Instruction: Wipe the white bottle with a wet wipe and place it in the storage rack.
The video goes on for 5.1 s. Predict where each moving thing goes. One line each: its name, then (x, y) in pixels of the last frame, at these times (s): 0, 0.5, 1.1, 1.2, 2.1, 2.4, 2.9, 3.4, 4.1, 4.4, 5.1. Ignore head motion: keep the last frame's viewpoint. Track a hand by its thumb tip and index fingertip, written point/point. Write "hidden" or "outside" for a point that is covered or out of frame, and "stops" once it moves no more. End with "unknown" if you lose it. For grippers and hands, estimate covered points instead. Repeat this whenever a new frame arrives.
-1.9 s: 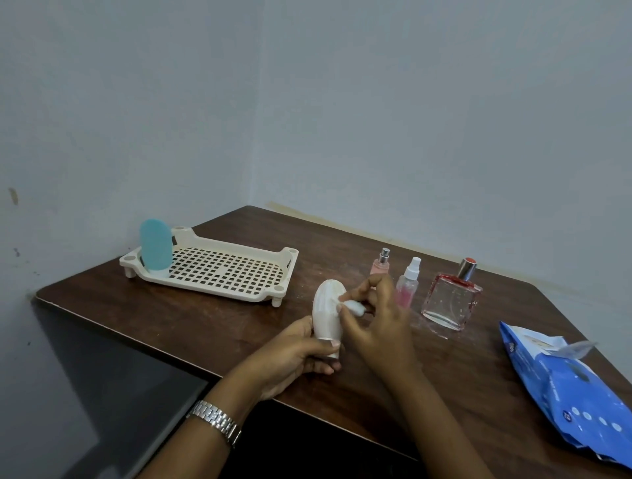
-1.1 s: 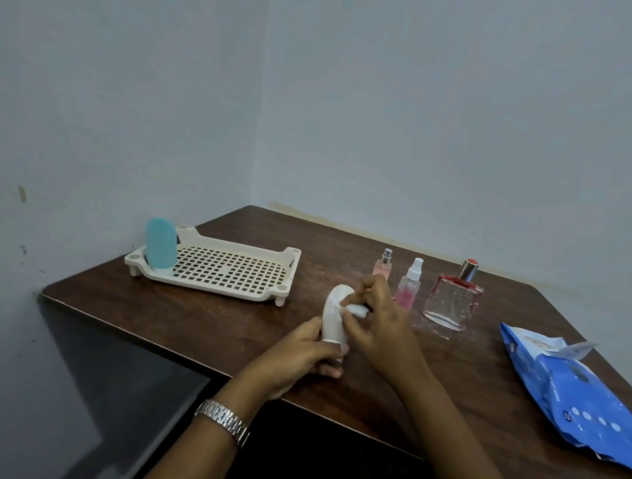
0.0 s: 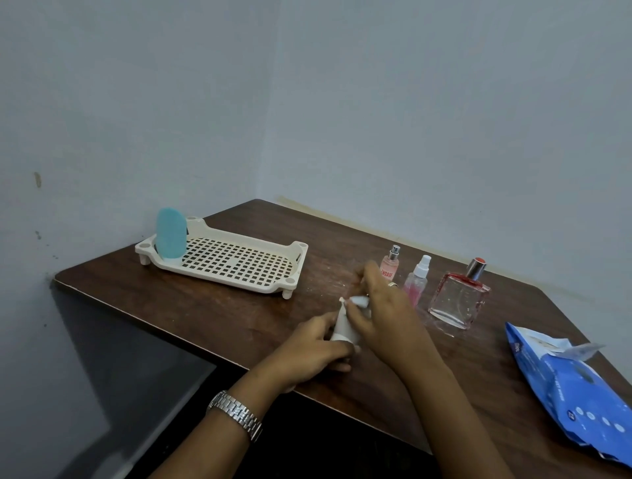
white squeeze bottle: (346, 326) (346, 330) (341, 330) (341, 331) (337, 337) (348, 327) (345, 318) (344, 314) (350, 313) (352, 314) (345, 320)
crumpled white wet wipe: (357, 301) (354, 300) (353, 313) (353, 315) (347, 316) (363, 295) (367, 305) (373, 309) (377, 281) (380, 285) (359, 289)
left hand: (357, 347)/(365, 326) (359, 351)/(347, 296) (354, 349)/(345, 288) (353, 349)/(345, 286) (355, 350)/(341, 289) (359, 355)/(344, 287) (357, 350)/(348, 282) (352, 341)/(345, 281) (353, 341)/(351, 280) (355, 342)/(353, 282) (357, 347)/(344, 275)
right hand: (343, 300)/(352, 287) (343, 299)/(348, 284) (341, 312)/(346, 302) (340, 314)/(348, 303) (333, 315)/(338, 300) (352, 292)/(361, 281) (352, 301)/(366, 293) (360, 304)/(378, 294) (370, 277)/(391, 265) (372, 281)/(389, 266) (350, 283)/(355, 267)

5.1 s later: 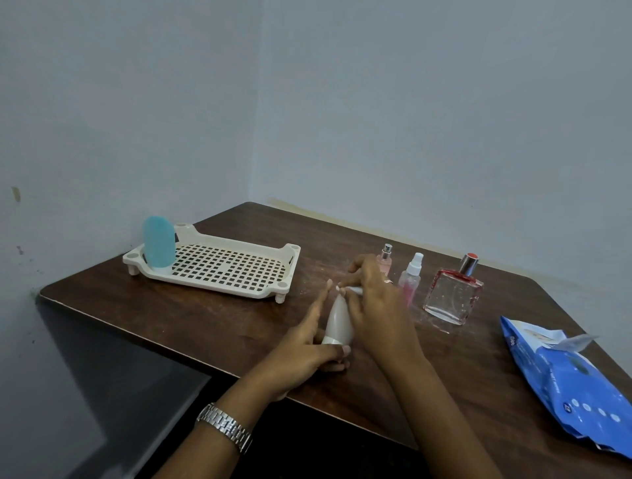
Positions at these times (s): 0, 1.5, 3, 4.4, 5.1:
white squeeze bottle: (340, 322) (334, 308) (321, 298) (314, 298) (304, 294)
crumpled white wet wipe: (352, 290) (359, 314) (334, 319) (333, 315) (296, 322)
left hand: (352, 349)/(336, 277) (341, 336)/(333, 283) (340, 336)/(304, 268) (323, 319)/(304, 274) (287, 280)/(310, 289)
right hand: (343, 285)/(347, 269) (354, 309)/(373, 296) (321, 322)/(327, 299) (324, 313)/(336, 297) (307, 320)/(300, 316)

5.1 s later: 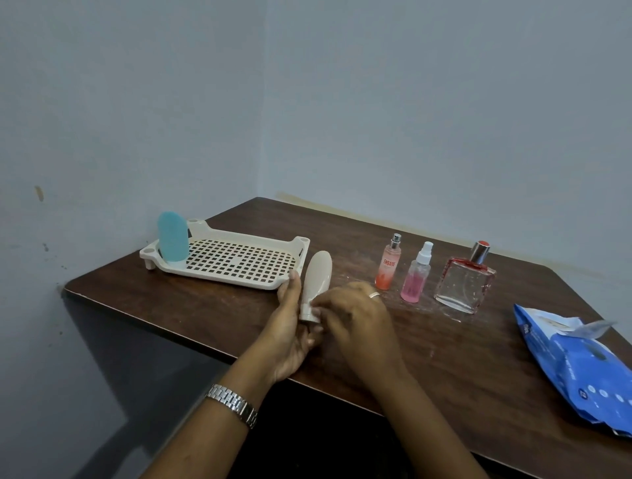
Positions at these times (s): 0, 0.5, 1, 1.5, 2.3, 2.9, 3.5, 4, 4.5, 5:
white squeeze bottle: (316, 284) (323, 287) (324, 289) (319, 293) (318, 292) (324, 298) (330, 300) (340, 305) (345, 318) (346, 311)
crumpled white wet wipe: (310, 311) (320, 299) (308, 313) (323, 296) (326, 296) (347, 282) (353, 284) (363, 273) (340, 293) (355, 272)
left hand: (299, 270)/(322, 280) (314, 276)/(337, 297) (297, 272)/(329, 293) (300, 272)/(332, 288) (302, 276)/(329, 291) (308, 277)/(331, 294) (316, 279)/(338, 298) (326, 284)/(345, 304) (334, 292)/(350, 304) (333, 287)/(347, 271)
right hand: (320, 308)/(313, 305) (329, 300)/(323, 292) (321, 315)/(307, 301) (329, 299)/(317, 290) (333, 297)/(327, 290) (351, 282)/(346, 270) (356, 286)/(354, 277) (363, 269)/(356, 265) (342, 281)/(331, 284) (350, 271)/(353, 249)

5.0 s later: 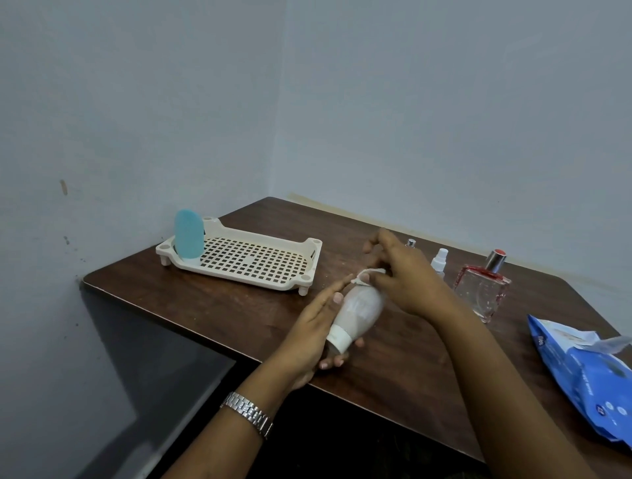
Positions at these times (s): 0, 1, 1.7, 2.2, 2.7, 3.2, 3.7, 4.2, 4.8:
white squeeze bottle: (355, 314) (333, 300) (335, 310) (339, 302) (331, 312) (342, 303) (338, 303) (339, 299) (334, 292)
crumpled white wet wipe: (365, 276) (347, 309) (342, 287) (357, 299) (327, 298) (361, 288) (340, 310) (364, 286) (358, 288)
left hand: (343, 290)/(357, 274) (313, 275)/(337, 268) (322, 277)/(349, 274) (322, 276)/(345, 267) (321, 281)/(348, 285) (320, 275)/(346, 267) (321, 277)/(344, 269) (320, 275)/(344, 265) (314, 276)/(341, 291)
right hand: (360, 274)/(364, 252) (347, 306)/(361, 302) (340, 281)/(345, 266) (367, 289)/(367, 272) (323, 290)/(330, 278) (365, 283)/(373, 258) (345, 312)/(357, 300) (364, 284)/(379, 267) (361, 283)/(377, 261)

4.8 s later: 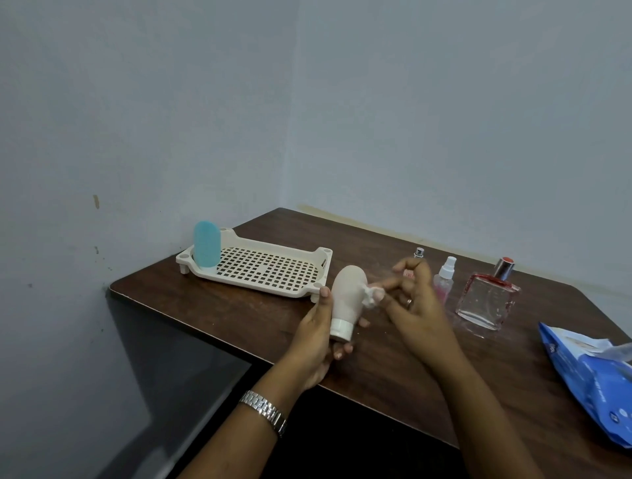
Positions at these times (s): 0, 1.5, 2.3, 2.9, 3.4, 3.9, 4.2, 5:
white squeeze bottle: (348, 300) (335, 297) (332, 294) (344, 309) (339, 303) (342, 304) (339, 305) (351, 338)
crumpled white wet wipe: (371, 295) (357, 314) (338, 348) (350, 273) (334, 331) (358, 279) (353, 314) (341, 297)
left hand: (329, 284)/(354, 299) (328, 287)/(340, 288) (328, 283)/(339, 287) (329, 286)/(355, 309) (314, 282)/(348, 305) (320, 282)/(351, 304) (318, 283)/(353, 314) (353, 295)/(371, 311)
right hand: (374, 291)/(389, 270) (365, 314)/(390, 273) (335, 345)/(335, 324) (358, 276)/(348, 267) (353, 334)/(331, 321) (363, 279)/(353, 271) (353, 316)/(350, 308) (352, 296)/(338, 292)

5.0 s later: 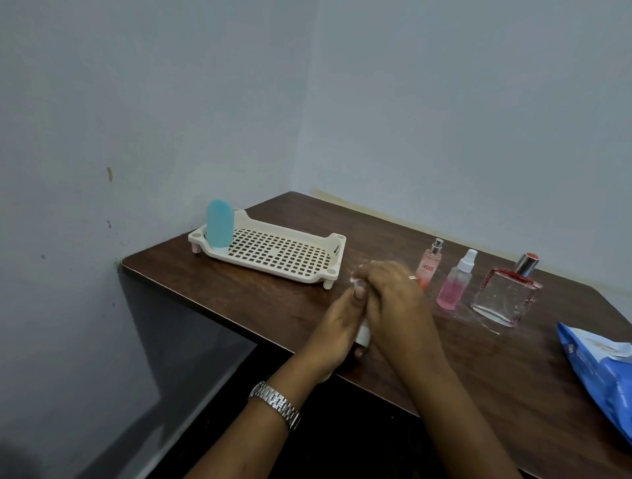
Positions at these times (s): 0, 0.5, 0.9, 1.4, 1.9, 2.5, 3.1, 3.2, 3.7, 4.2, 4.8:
white squeeze bottle: (364, 326) (374, 303) (358, 294) (356, 290) (361, 297) (359, 293) (356, 291) (355, 291) (355, 292) (348, 283) (333, 278)
crumpled white wet wipe: (355, 283) (386, 269) (378, 299) (368, 306) (367, 272) (371, 283) (351, 320) (357, 316) (376, 276) (345, 324) (353, 304)
left hand: (370, 282)/(385, 299) (375, 282)/(381, 302) (346, 276)/(376, 300) (345, 274)/(369, 295) (352, 275)/(375, 302) (339, 268)/(372, 296) (337, 268)/(369, 292) (335, 268)/(368, 300) (340, 269)/(369, 291) (341, 271)/(354, 269) (360, 280)/(356, 285)
right hand: (367, 284)/(353, 278) (391, 267)/(380, 261) (376, 296)/(376, 295) (365, 307)/(364, 300) (371, 272)/(365, 269) (374, 283)/(368, 276) (359, 315)/(348, 310) (365, 315)/(353, 308) (371, 273)/(371, 266) (350, 326)/(338, 316) (348, 302)/(345, 298)

